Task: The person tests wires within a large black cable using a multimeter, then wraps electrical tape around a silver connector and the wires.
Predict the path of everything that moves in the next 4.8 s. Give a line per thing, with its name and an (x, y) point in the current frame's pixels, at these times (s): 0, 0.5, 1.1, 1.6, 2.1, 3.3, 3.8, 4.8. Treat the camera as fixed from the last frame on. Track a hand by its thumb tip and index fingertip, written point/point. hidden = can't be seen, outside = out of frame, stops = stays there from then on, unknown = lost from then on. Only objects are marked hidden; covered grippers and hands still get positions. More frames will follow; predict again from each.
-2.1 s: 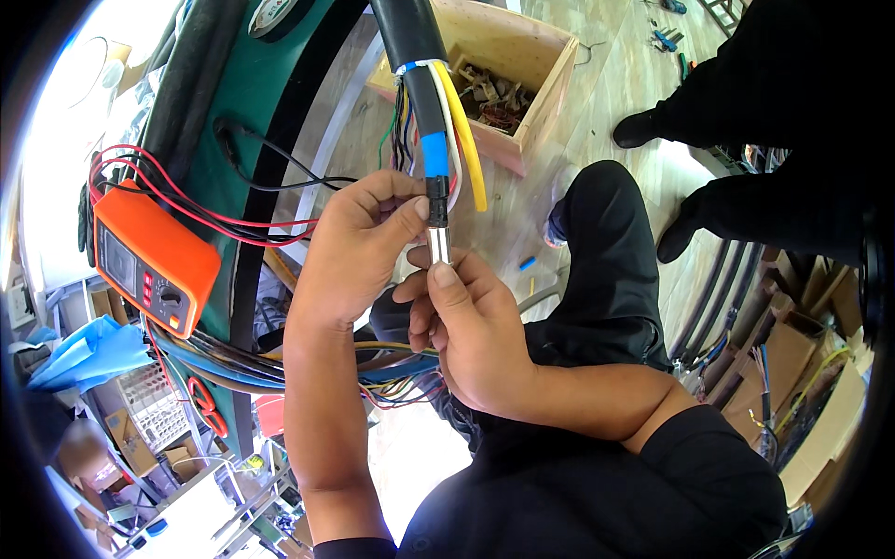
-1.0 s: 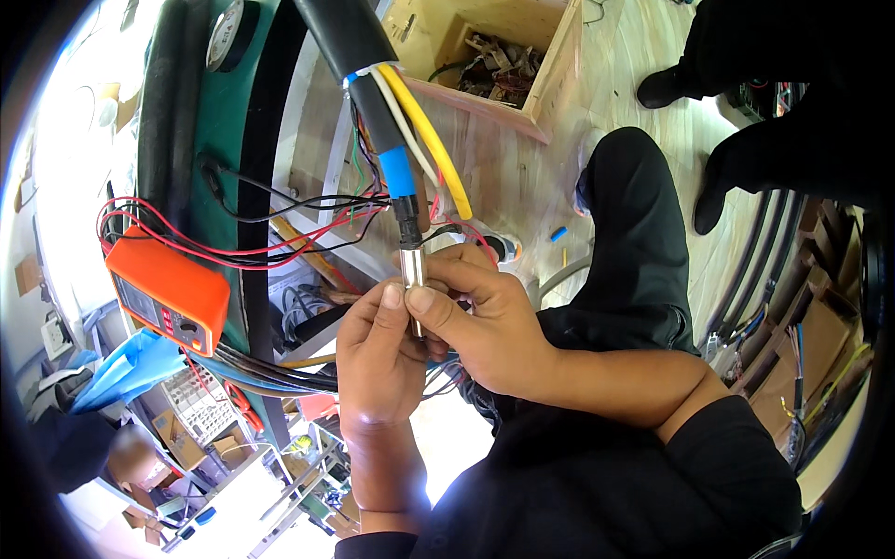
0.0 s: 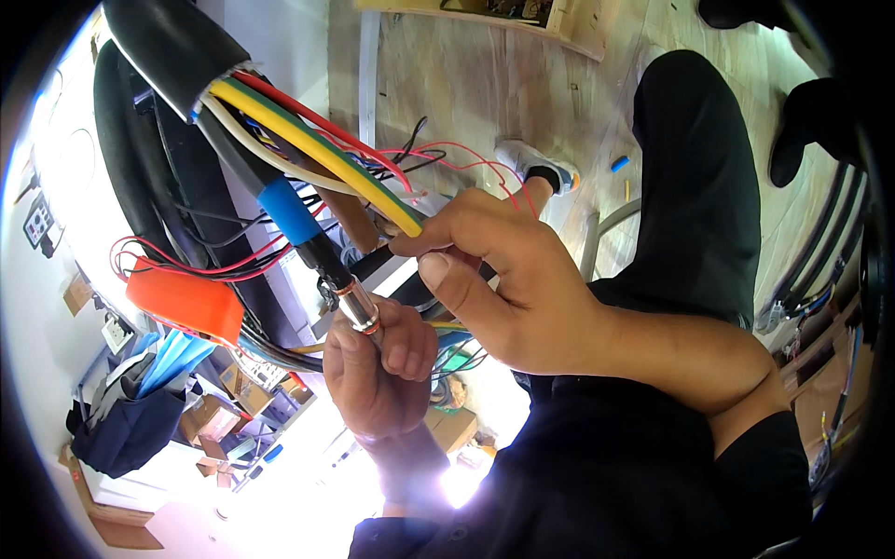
silver metal connector: (358, 307) (368, 304) (379, 285) (385, 277) (386, 272) (381, 270) (371, 281) (375, 281)
strip of black electrical tape: (327, 263) (327, 263) (360, 236) (347, 247) (328, 256) (328, 256) (353, 228) (375, 238)
large black multi-wire cable: (182, 59) (216, 55) (244, 33) (238, 39) (231, 36) (200, 52) (214, 38) (204, 49)
left hand: (327, 328)/(384, 309) (341, 323)/(394, 298) (356, 311)/(407, 307) (362, 313)/(355, 278) (359, 308)/(381, 262) (389, 301)/(359, 253) (366, 310)/(371, 249) (362, 308)/(376, 265)
right hand: (433, 268)/(422, 254) (414, 259)/(383, 266) (415, 252)/(383, 209) (397, 248)/(357, 210) (401, 257)/(392, 246) (429, 277)/(393, 221) (390, 248)/(387, 233) (412, 258)/(416, 233)

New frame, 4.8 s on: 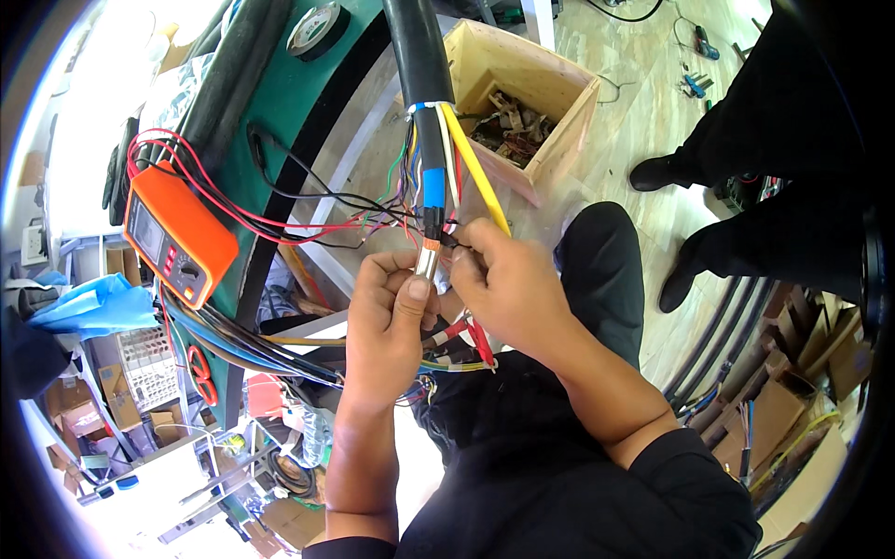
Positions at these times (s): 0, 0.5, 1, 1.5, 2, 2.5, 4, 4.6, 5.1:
strip of black electrical tape: (445, 235) (348, 154) (432, 215) stops
left hand: (421, 273)/(419, 260) (451, 282)/(414, 249) (447, 279)/(430, 232) (440, 277)/(423, 254) (449, 269)/(430, 267) (426, 264)/(439, 274) (415, 222)/(437, 235) (434, 221)/(441, 238) (407, 216)/(447, 230)
right hand: (458, 255)/(459, 246) (409, 209)/(404, 205) (500, 184)/(465, 149) (465, 245)/(443, 228) (472, 272)/(464, 273) (477, 275)/(468, 274) (413, 308)/(420, 311) (427, 298)/(402, 312) (421, 296)/(419, 308)

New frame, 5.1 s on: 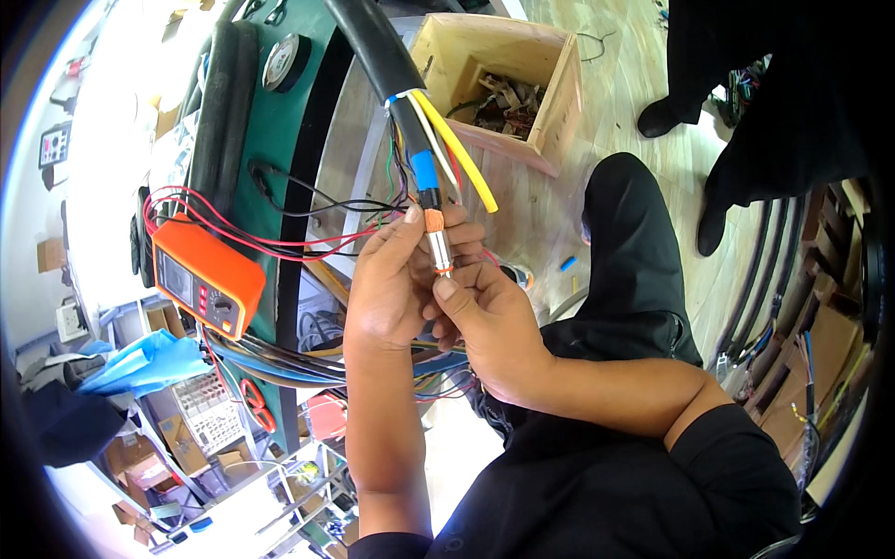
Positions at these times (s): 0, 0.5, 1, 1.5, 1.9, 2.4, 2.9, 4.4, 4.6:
left hand: (409, 206)/(454, 212) (431, 204)/(454, 216) (429, 198)/(446, 215) (423, 200)/(445, 216) (421, 208)/(445, 214) (433, 212)/(446, 219) (443, 218)/(448, 225) (424, 214)/(449, 219) (423, 215)/(450, 218)
right hand: (441, 280)/(443, 293) (452, 274)/(433, 290) (442, 277)/(440, 285) (442, 274)/(435, 290) (443, 276)/(431, 293) (450, 275)/(427, 286) (447, 277)/(424, 290) (449, 277)/(427, 294) (450, 276)/(427, 296)

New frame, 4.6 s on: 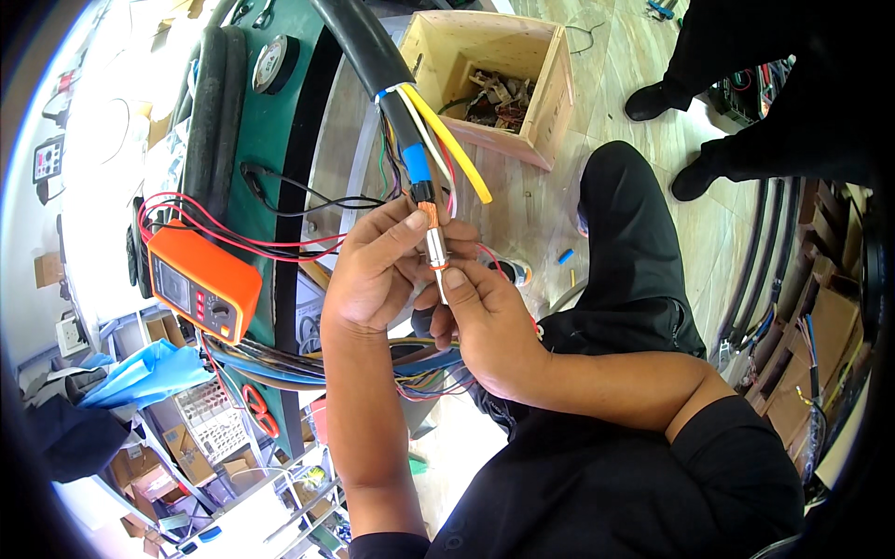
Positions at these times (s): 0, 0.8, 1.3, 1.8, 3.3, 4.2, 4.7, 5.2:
strip of black electrical tape: (421, 191) (421, 191) (421, 191) (421, 191) (419, 191) (443, 202) (433, 192) (494, 179)
left hand: (418, 209)/(444, 212) (415, 206)/(443, 212) (421, 205)/(443, 213) (419, 205)/(445, 211) (390, 190)/(406, 194) (436, 243)/(430, 239) (442, 230)/(450, 236) (450, 211)/(456, 212)
right hand: (447, 269)/(425, 292) (438, 274)/(427, 280) (434, 281)/(435, 275) (443, 275)/(433, 281) (444, 273)/(429, 277) (453, 268)/(434, 275) (451, 205)/(449, 177) (483, 193)/(476, 178)

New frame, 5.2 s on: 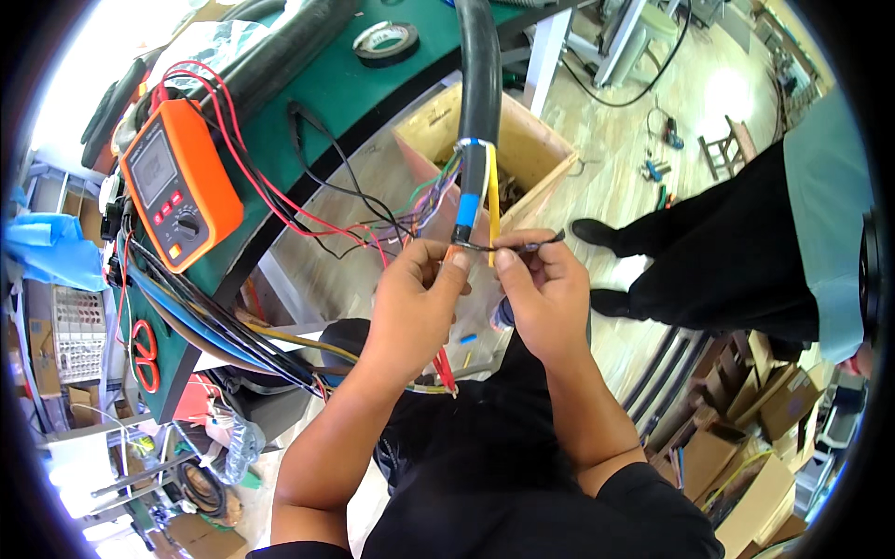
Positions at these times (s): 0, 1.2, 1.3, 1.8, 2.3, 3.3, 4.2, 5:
silver metal connector: hidden (451, 268) (448, 269) (446, 268) (409, 294) (439, 282) (433, 270) (430, 274)
strip of black electrical tape: (515, 249) (482, 231) (479, 233) (478, 236) (406, 223) (466, 230) (491, 239) hidden
left hand: (465, 256)/(459, 258) (463, 273)/(456, 251) (462, 271)/(453, 253) (466, 269)/(453, 255) (454, 296)/(419, 269) (460, 263)/(454, 251) (469, 241)/(476, 254) (467, 268)/(470, 249)
right hand: (501, 255)/(500, 241) (498, 213)/(497, 187) (496, 225)/(490, 196) (491, 258)/(481, 226) (418, 222)/(414, 213) (495, 259)/(487, 242) (515, 252)/(523, 253) (417, 312)/(413, 297)

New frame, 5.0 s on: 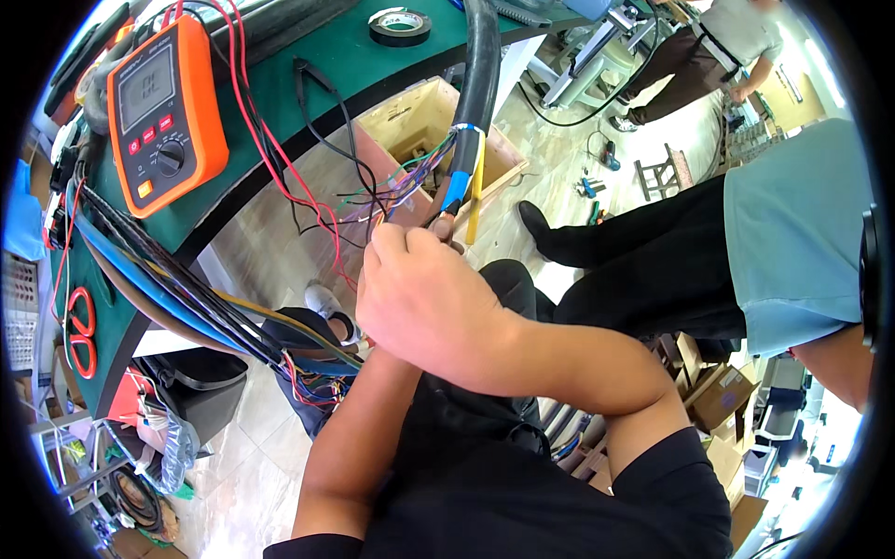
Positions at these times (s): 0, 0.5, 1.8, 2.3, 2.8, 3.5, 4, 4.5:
silver metal connector: (409, 250) (406, 253) (455, 333) (380, 339) (183, 327) hidden hidden hidden
strip of black electrical tape: hidden hidden (466, 277) (525, 303) (550, 314) (544, 332) (540, 344) (536, 345)
left hand: (447, 245)/(445, 230) (440, 222)/(444, 238) (482, 318)/(474, 321) (396, 320)/(402, 312) (207, 343)/(168, 276) (86, 284)/(75, 274) (71, 305)/(60, 299) (451, 210)/(426, 217)
right hand: (400, 285)/(395, 270) (250, 445)/(249, 423) (485, 295)/(488, 301) (534, 307)/(541, 303) (558, 321)/(564, 324) (552, 328)/(558, 336) (546, 322)/(548, 320) (548, 320)/(550, 315)

